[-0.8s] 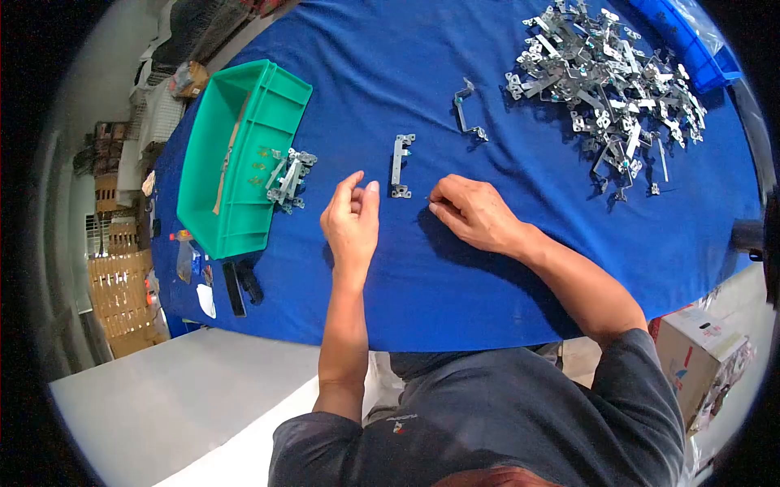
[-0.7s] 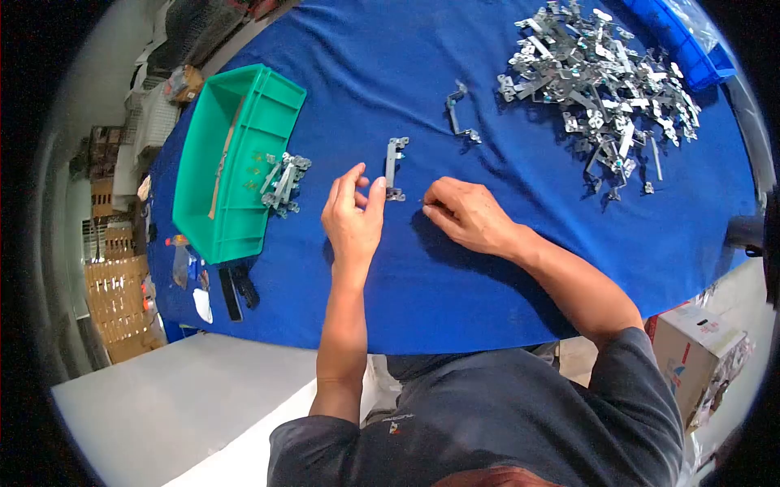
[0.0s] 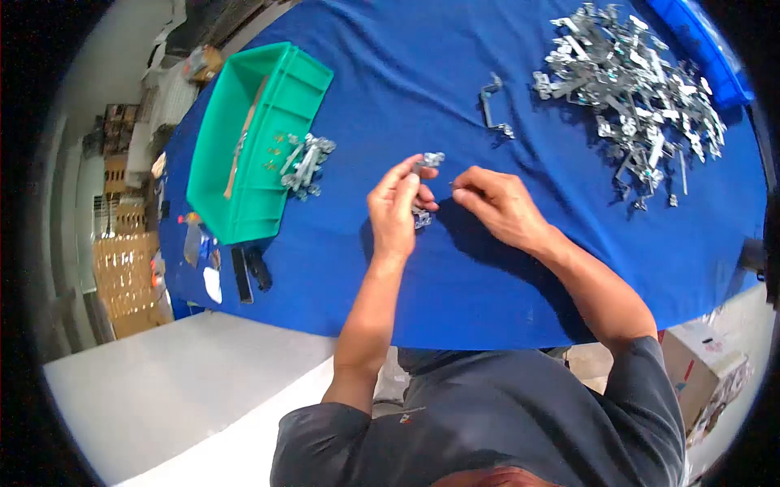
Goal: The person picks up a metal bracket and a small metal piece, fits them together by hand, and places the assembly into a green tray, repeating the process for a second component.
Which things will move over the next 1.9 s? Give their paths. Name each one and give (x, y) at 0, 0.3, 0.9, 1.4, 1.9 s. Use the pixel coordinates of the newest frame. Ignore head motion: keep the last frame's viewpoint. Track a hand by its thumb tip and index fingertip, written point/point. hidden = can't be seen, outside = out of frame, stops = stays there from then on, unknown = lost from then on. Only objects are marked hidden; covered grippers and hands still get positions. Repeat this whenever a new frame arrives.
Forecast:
silver metal bracket: (423, 190) (432, 197) (443, 187) (455, 198) (440, 185)
left hand: (411, 173)/(419, 157) (421, 182)/(434, 174) (437, 199)/(434, 175) (449, 211)/(446, 190) (437, 196)/(428, 178)
right hand: (459, 194)/(461, 191) (462, 187)/(463, 186) (463, 186)/(458, 180) (465, 178)/(466, 185) (462, 188)/(461, 189)

